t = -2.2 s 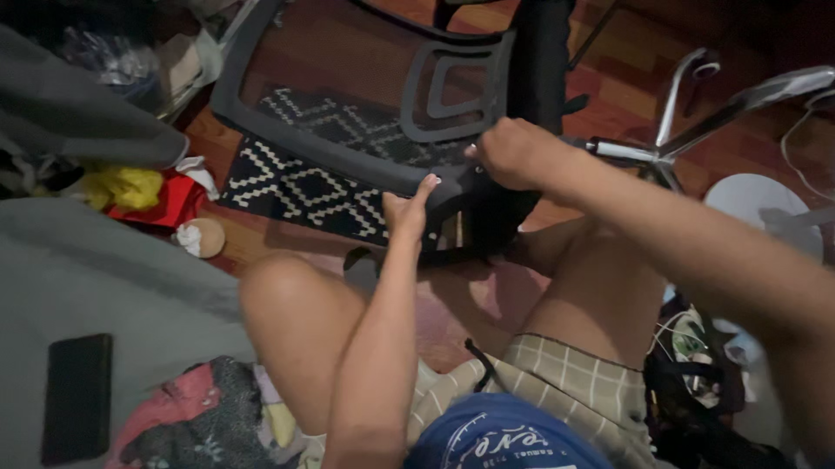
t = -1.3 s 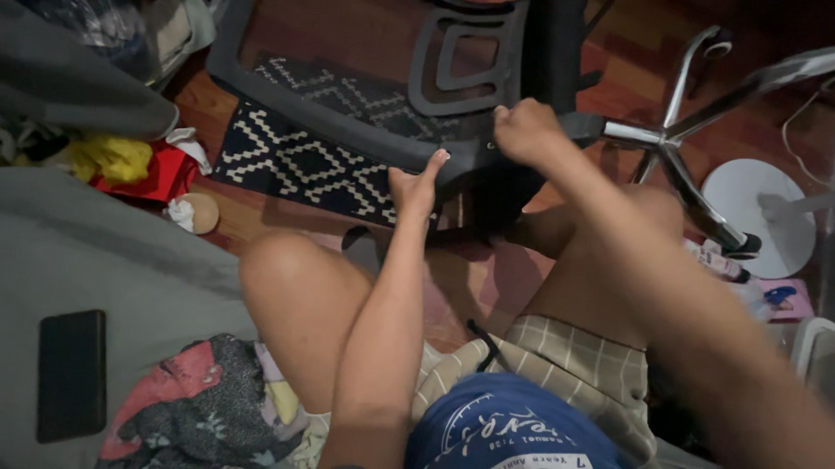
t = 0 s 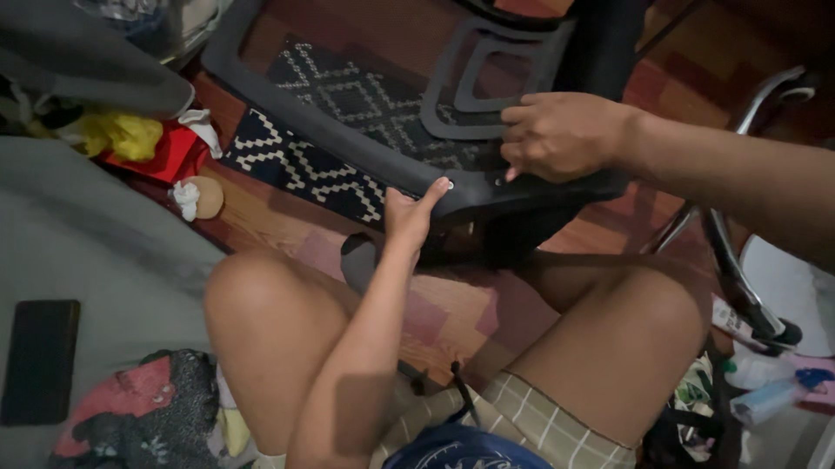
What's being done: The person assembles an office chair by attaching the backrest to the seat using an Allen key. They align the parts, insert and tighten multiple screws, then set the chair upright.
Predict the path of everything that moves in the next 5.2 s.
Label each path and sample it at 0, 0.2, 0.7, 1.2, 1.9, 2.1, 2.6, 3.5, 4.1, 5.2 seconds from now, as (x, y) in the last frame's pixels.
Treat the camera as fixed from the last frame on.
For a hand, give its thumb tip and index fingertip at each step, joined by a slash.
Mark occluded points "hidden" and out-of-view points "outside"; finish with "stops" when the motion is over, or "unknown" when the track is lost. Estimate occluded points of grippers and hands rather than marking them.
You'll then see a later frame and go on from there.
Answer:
black mesh office chair: (509, 117) (512, 120) (524, 121) (512, 123) (530, 124) (529, 127) (517, 128) (511, 105) (516, 103) (499, 76)
silver Allen key: (504, 173) (507, 177) (518, 192) (512, 185) (513, 189) (514, 190) (519, 191) (519, 158) hidden (320, 156)
left hand: (446, 181)/(432, 170) (448, 185)/(426, 170) (467, 184)/(430, 169) (458, 185)/(431, 173) (466, 183)/(431, 171) (466, 184)/(431, 172) (456, 185)/(427, 167) (452, 171)/(428, 162) (452, 167)/(424, 161) (315, 164)/(316, 159)
right hand: (510, 175)/(528, 159) (513, 181)/(535, 169) (524, 174)/(540, 190) (517, 182)/(548, 193) (522, 172)/(540, 192) (520, 171)/(535, 185) (529, 187)/(536, 189) (530, 161)/(530, 153) (538, 154)/(540, 145) (330, 149)/(328, 149)

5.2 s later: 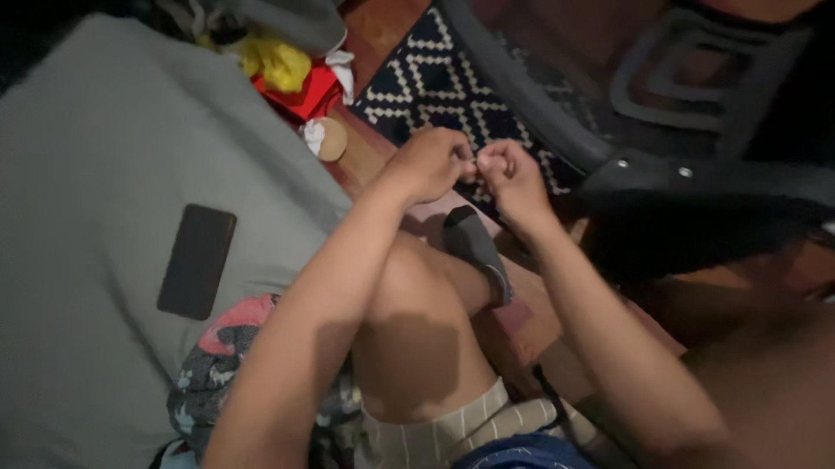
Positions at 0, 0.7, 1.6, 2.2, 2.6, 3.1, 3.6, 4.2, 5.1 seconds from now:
black mesh office chair: (705, 117) (705, 117) (705, 117) (705, 117) (658, 165) (675, 182) (659, 196) (654, 191) (621, 186)
silver Allen key: (472, 160) (418, 155) (443, 109) (671, 147) (692, 164) (680, 156) (692, 158) (699, 156) (690, 149)
left hand: (468, 167)/(467, 162) (413, 162)/(412, 161) (431, 119)/(432, 117) (685, 151)/(679, 143) (699, 171)/(690, 167) (684, 153)/(679, 150) (689, 195)/(684, 138) (690, 189)/(687, 143) (679, 184)/(673, 148)
right hand: (483, 156)/(479, 156) (442, 189)/(446, 164) (442, 171)/(436, 161) outside/(829, 132) (732, 157)/(727, 178) (745, 212)/(747, 200) (723, 244)/(730, 229) (725, 229)/(731, 217) (671, 53)/(714, 50)

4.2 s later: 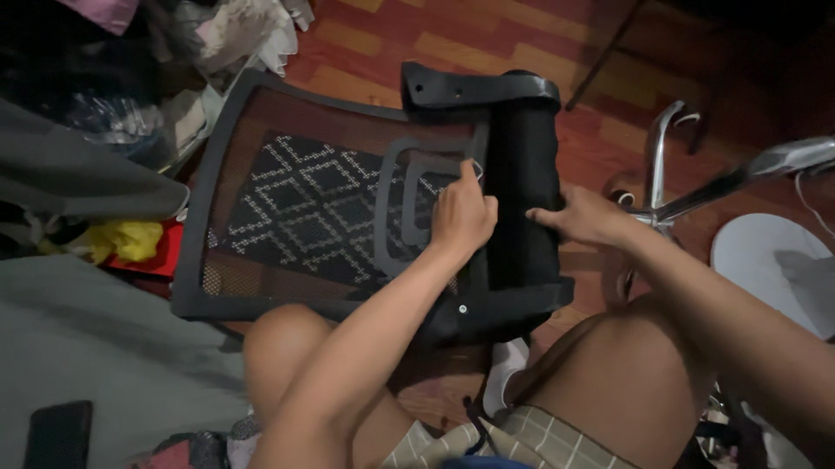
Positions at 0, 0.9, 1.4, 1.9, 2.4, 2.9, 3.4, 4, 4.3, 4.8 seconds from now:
black mesh office chair: (463, 208) (453, 213) (459, 222) (463, 220) (473, 215) (457, 211) (455, 189) (454, 212) (457, 219) (448, 220)
silver Allen key: (478, 169) (469, 166) (478, 180) (487, 194) (501, 197) (487, 189) (482, 197) (402, 81) (411, 36) (395, 27)
left hand: (485, 197)/(465, 162) (475, 196)/(459, 170) (481, 208)/(461, 167) (483, 221)/(466, 174) (496, 228)/(485, 179) (483, 220)/(478, 171) (474, 221)/(474, 172) (423, 106)/(397, 62) (412, 47)/(396, 44) (395, 46)/(388, 51)
right hand: (532, 214)/(538, 200) (437, 94)/(471, 78) (434, 110)/(467, 88) (443, 115)/(475, 95) (472, 105)/(499, 96) (466, 93)/(500, 79) (479, 56)/(522, 88) (474, 95)/(513, 118) (484, 101)/(510, 129) (473, 102)/(499, 127)

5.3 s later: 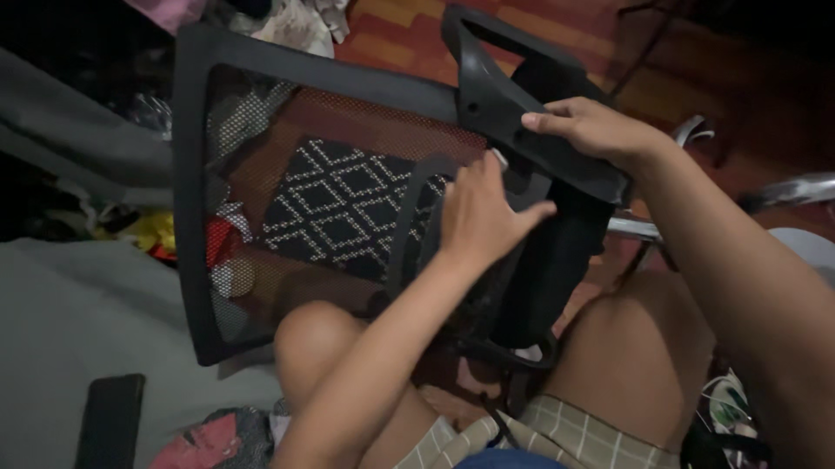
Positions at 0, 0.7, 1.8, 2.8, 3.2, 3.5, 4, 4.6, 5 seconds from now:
silver Allen key: (500, 159) (527, 185) (525, 184) (526, 182) (526, 182) (526, 182) (527, 181) (531, 180) (428, 48)
left hand: (545, 207)/(499, 167) (539, 203)/(522, 182) (538, 200)/(522, 187) (539, 199)/(523, 187) (540, 199)/(523, 185) (541, 199)/(524, 185) (542, 197)/(526, 182) (546, 194)/(525, 178) (432, 58)/(420, 44)
right hand: (526, 121)/(527, 137) (548, 150)/(540, 136) (540, 135)/(543, 132) (539, 136)/(541, 135) (540, 142)/(546, 134) (540, 144)/(545, 135) (546, 131)/(541, 128) (545, 135)/(545, 125) (536, 135)/(532, 126)

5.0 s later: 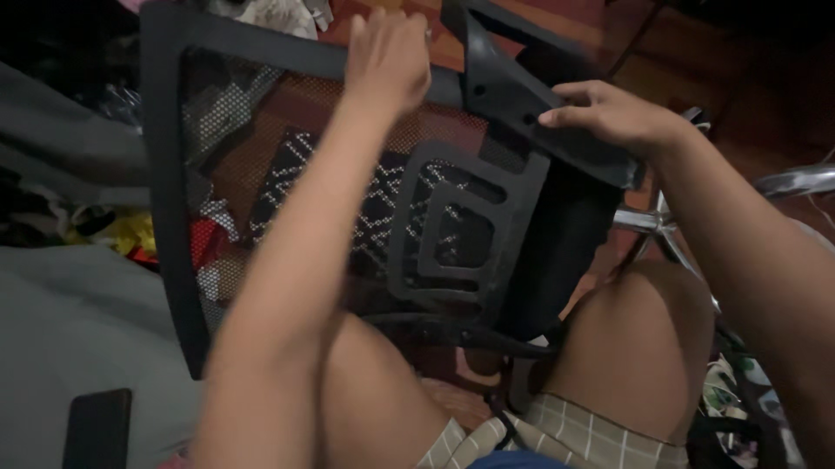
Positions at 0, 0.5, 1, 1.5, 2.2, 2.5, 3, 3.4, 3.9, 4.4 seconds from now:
silver Allen key: (428, 35) (427, 58) (429, 56) (422, 53) (423, 50) (428, 51) (428, 50) (431, 51) (457, 55) (440, 58)
left hand: (432, 46)/(419, 31) (424, 114)/(414, 58) (426, 108)/(415, 54) (424, 111)/(415, 56) (423, 109)/(409, 57) (426, 107)/(415, 58) (428, 109)/(412, 58) (433, 115)/(410, 53) (468, 92)/(439, 62) (468, 96)/(424, 66)
right hand: (539, 124)/(534, 115) (541, 135)/(543, 124) (545, 135)/(539, 123) (489, 86)/(516, 73) (506, 77)/(523, 74) (497, 87)/(516, 84) (500, 89)/(518, 86) (503, 82)/(517, 86) stops

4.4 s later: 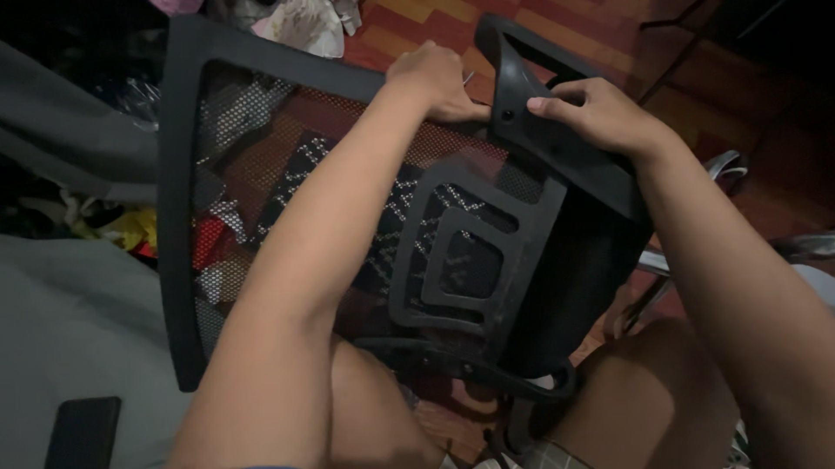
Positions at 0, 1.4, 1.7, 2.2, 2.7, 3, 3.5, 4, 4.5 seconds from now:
silver Allen key: (467, 78) (478, 62) (473, 56) (466, 147) (466, 112) (482, 69) (482, 81) (477, 73) (482, 68)
left hand: (493, 120)/(449, 84) (485, 97)/(456, 75) (476, 77)/(460, 59) (473, 143)/(462, 150) (480, 123)/(463, 94) (474, 80)/(475, 72) (466, 89)/(472, 87) (461, 82)/(460, 93) (466, 82)/(466, 92)
right hand: (532, 110)/(544, 110) (533, 118)/(548, 115) (530, 118)/(535, 118) (530, 119)/(531, 130) (529, 121)/(532, 129) (532, 120)/(530, 127) (538, 117)/(543, 123) (545, 112)/(544, 126) (535, 114)/(542, 112)

